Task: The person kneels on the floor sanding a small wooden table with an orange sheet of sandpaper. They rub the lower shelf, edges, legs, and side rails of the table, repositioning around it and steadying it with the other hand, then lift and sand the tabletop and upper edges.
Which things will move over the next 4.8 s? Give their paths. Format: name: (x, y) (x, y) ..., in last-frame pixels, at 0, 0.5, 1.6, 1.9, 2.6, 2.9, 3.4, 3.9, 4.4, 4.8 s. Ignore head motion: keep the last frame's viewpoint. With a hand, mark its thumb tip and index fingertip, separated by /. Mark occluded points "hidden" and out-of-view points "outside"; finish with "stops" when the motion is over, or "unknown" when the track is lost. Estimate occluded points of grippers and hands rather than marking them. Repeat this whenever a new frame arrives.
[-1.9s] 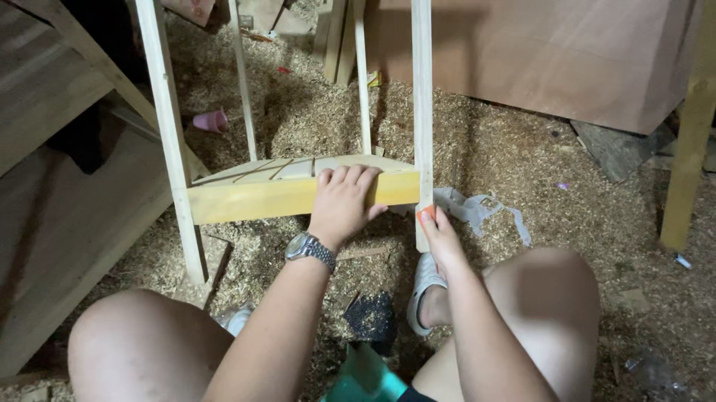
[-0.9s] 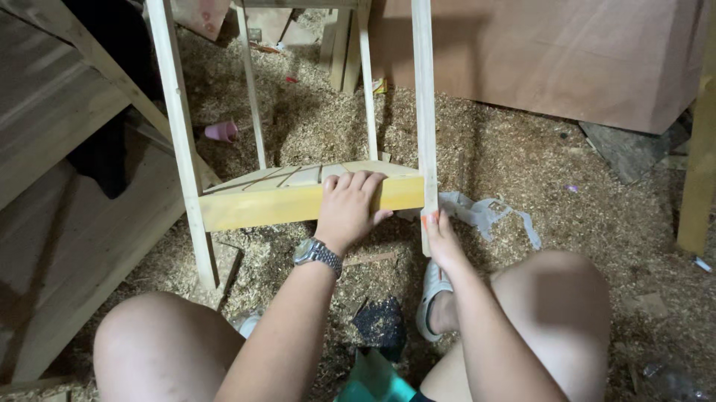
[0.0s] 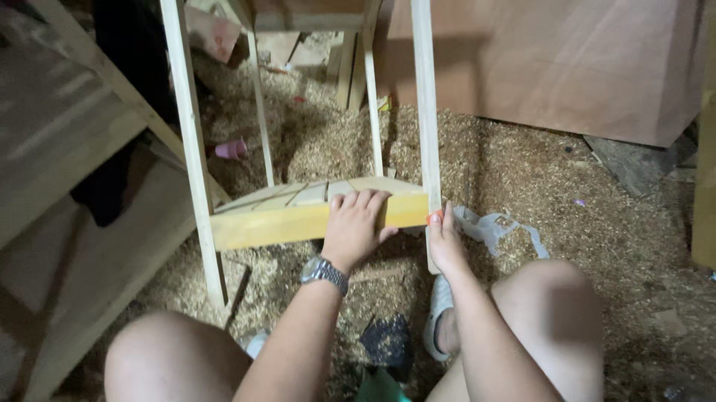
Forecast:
orange sheet of sandpaper: (435, 218) (434, 215) (393, 260) (383, 283) (422, 254) (425, 269) (425, 268) (428, 261) (426, 258) (434, 261)
left hand: (397, 231)/(385, 193) (395, 233)/(384, 194) (376, 239)/(372, 223) (363, 261)/(376, 245) (432, 269)/(426, 230) (433, 274)/(429, 226) (435, 278)/(422, 231) (435, 269)/(434, 230) (437, 273)/(427, 229) (441, 269)/(428, 229)
right hand: (434, 209)/(447, 196) (434, 215)/(448, 201) (425, 215)/(409, 219) (399, 237)/(396, 243) (431, 214)/(420, 208) (426, 213)/(430, 210) (425, 213)/(430, 210) (426, 213)/(430, 207) stops

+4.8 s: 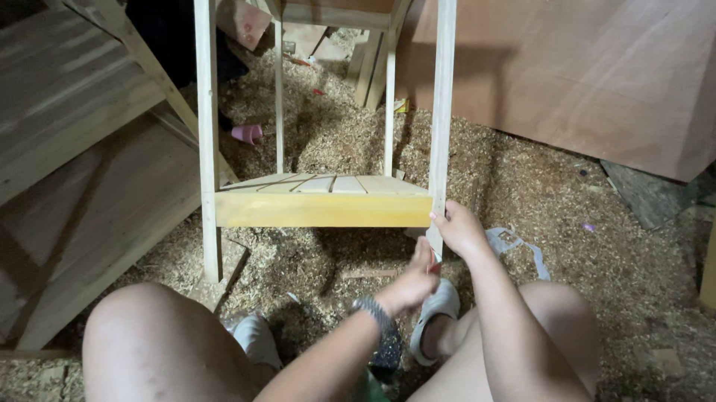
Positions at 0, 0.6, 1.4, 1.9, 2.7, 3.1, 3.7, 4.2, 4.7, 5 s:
small wooden table with slatted lower shelf: (330, 107) (328, 107) (329, 108) (330, 103) (329, 103) (328, 104) (330, 104) (334, 98) stops
orange sheet of sandpaper: (432, 267) (426, 272) (431, 257) (429, 268) (430, 260) (433, 252) (424, 276) (364, 258) (482, 200) (449, 218)
left hand: (438, 276)/(430, 235) (433, 288)/(425, 245) (435, 272)/(431, 235) (434, 281)/(427, 245) (432, 280)/(424, 236) (440, 275)/(423, 233) (426, 276)/(434, 237) (335, 242)/(350, 225) (279, 208)/(279, 197) (265, 222)/(250, 192)
right hand: (432, 213)/(435, 209) (429, 215)/(435, 213) (430, 217)/(435, 214) (429, 218)/(433, 213) (429, 218)/(432, 216) (430, 217)/(432, 214) (431, 216)/(434, 213) (404, 229)/(392, 213) (460, 213)/(462, 174) (417, 221)/(425, 189)

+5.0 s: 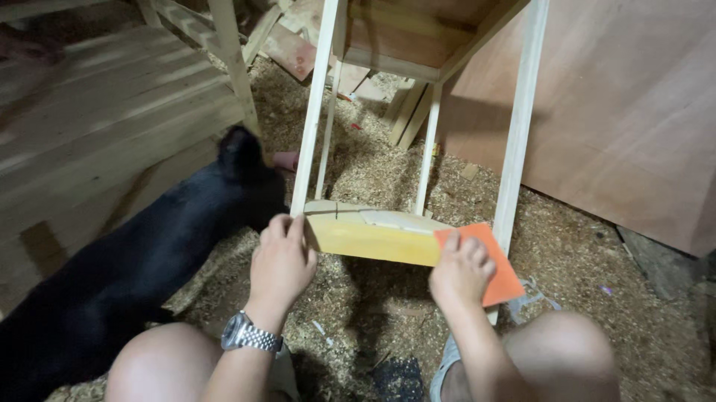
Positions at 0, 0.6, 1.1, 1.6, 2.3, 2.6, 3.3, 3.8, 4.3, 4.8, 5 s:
orange sheet of sandpaper: (481, 265) (474, 270) (460, 270) (434, 269) (379, 260) (435, 265) (465, 278) (372, 255) (412, 262) (441, 265) (481, 280)
left hand: (309, 246)/(299, 214) (324, 252)/(301, 209) (321, 255)/(302, 210) (310, 251)/(299, 205) (294, 222)/(296, 211) (283, 216)/(301, 215) stops
right hand: (448, 263)/(458, 233) (423, 260)/(424, 232) (403, 274)/(424, 226) (389, 277)/(401, 221) (341, 277)/(338, 233) (401, 282)/(404, 231) (427, 288)/(436, 237) (347, 282)/(335, 235) (382, 267)/(385, 219) (412, 280)/(409, 235) (446, 284)/(457, 239)

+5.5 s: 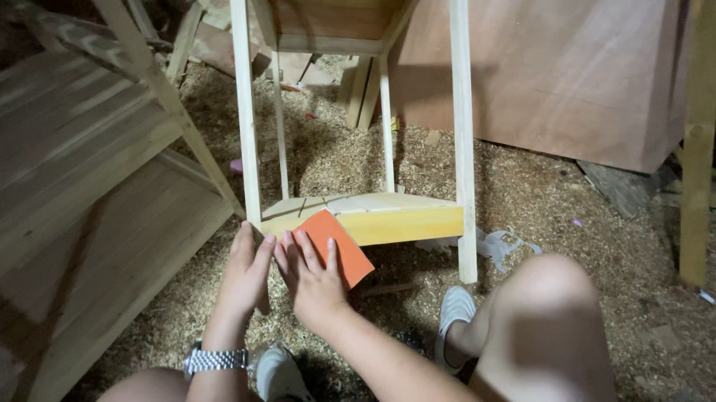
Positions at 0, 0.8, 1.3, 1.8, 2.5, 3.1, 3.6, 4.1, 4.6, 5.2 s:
small wooden table with slatted lower shelf: (349, 121) (346, 119) (345, 115) (348, 105) (340, 109) (331, 111) stops
orange sheet of sandpaper: (330, 251) (316, 242) (319, 239) (307, 214) (305, 208) (295, 210) (292, 208) (297, 207) (317, 209) (321, 187)
left hand: (271, 235)/(247, 218) (255, 242)/(242, 226) (251, 238)/(260, 220) (238, 205)/(268, 203) (218, 199)/(249, 198) (195, 204)/(228, 206) (186, 201)/(214, 198) (197, 205)/(217, 200) (224, 201)/(239, 198) (238, 201)/(253, 196)
right hand: (298, 284)/(279, 240) (292, 286)/(273, 246) (285, 278)/(266, 235) (282, 251)/(270, 204) (256, 254)/(264, 202) (256, 262)/(256, 205) (253, 251)/(250, 202) (263, 255)/(252, 208) (283, 260)/(272, 209) (283, 238)/(276, 187)

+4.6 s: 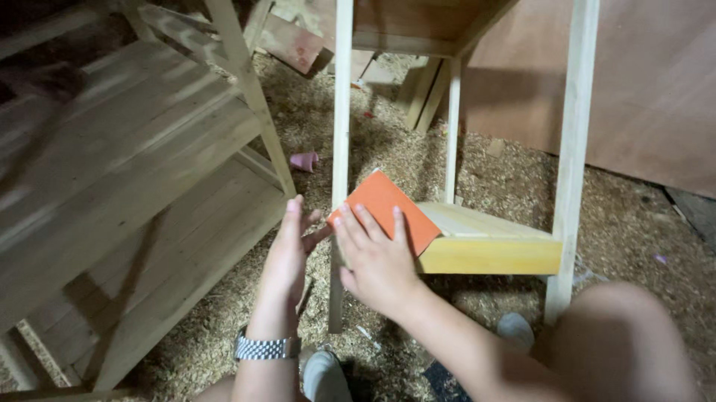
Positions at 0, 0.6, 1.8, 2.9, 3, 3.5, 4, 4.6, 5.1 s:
small wooden table with slatted lower shelf: (434, 127) (434, 127) (447, 101) (446, 99) (448, 100) (447, 101) (446, 107) (431, 117) (425, 109)
orange sheet of sandpaper: (383, 219) (388, 196) (372, 142) (372, 102) (374, 77) (354, 134) (364, 189) (368, 226) (345, 138)
left hand: (293, 202)/(302, 197) (306, 203)/(315, 197) (331, 181)/(349, 189) (335, 185)/(333, 178) (335, 185)/(333, 179) (332, 184)/(342, 183) (333, 183)/(349, 182) (351, 203)/(342, 190) (336, 118)/(321, 118)
right hand: (343, 267)/(338, 214) (345, 244)/(344, 191) (345, 183)/(344, 139) (331, 137)/(346, 90) (330, 105)/(344, 55) (337, 164)/(358, 117) (380, 164)/(373, 135) (403, 199)/(397, 185) (477, 149)/(483, 129)

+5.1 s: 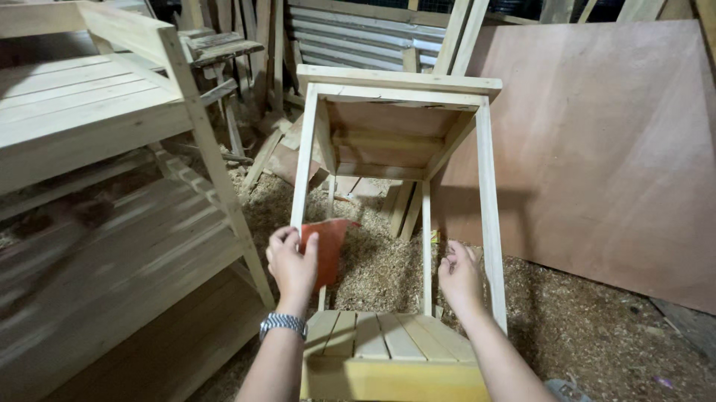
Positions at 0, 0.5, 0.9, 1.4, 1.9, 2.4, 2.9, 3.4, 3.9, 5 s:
small wooden table with slatted lower shelf: (392, 229) (389, 232) (393, 234) (394, 244) (393, 249) (391, 250) (401, 258) (399, 253) (378, 259) (424, 256)
orange sheet of sandpaper: (323, 252) (316, 251) (319, 251) (311, 273) (305, 258) (303, 276) (300, 279) (294, 249) (270, 266) (357, 298)
left hand: (316, 236)/(304, 235) (313, 233)/(306, 232) (315, 237)/(309, 238) (300, 262)/(290, 251) (299, 229)/(294, 223) (292, 250)/(287, 246) (291, 255)/(287, 248) (288, 231)/(285, 228) (263, 250)/(260, 244) (362, 320)/(352, 299)
right hand: (447, 261)/(451, 242) (463, 237)/(475, 213) (483, 250)/(497, 245) (487, 272)/(499, 273) (489, 283)/(501, 284) (494, 228)/(503, 227) (518, 217)/(522, 220) (508, 257)/(517, 259) (473, 255)/(485, 258) (518, 246)/(575, 231)

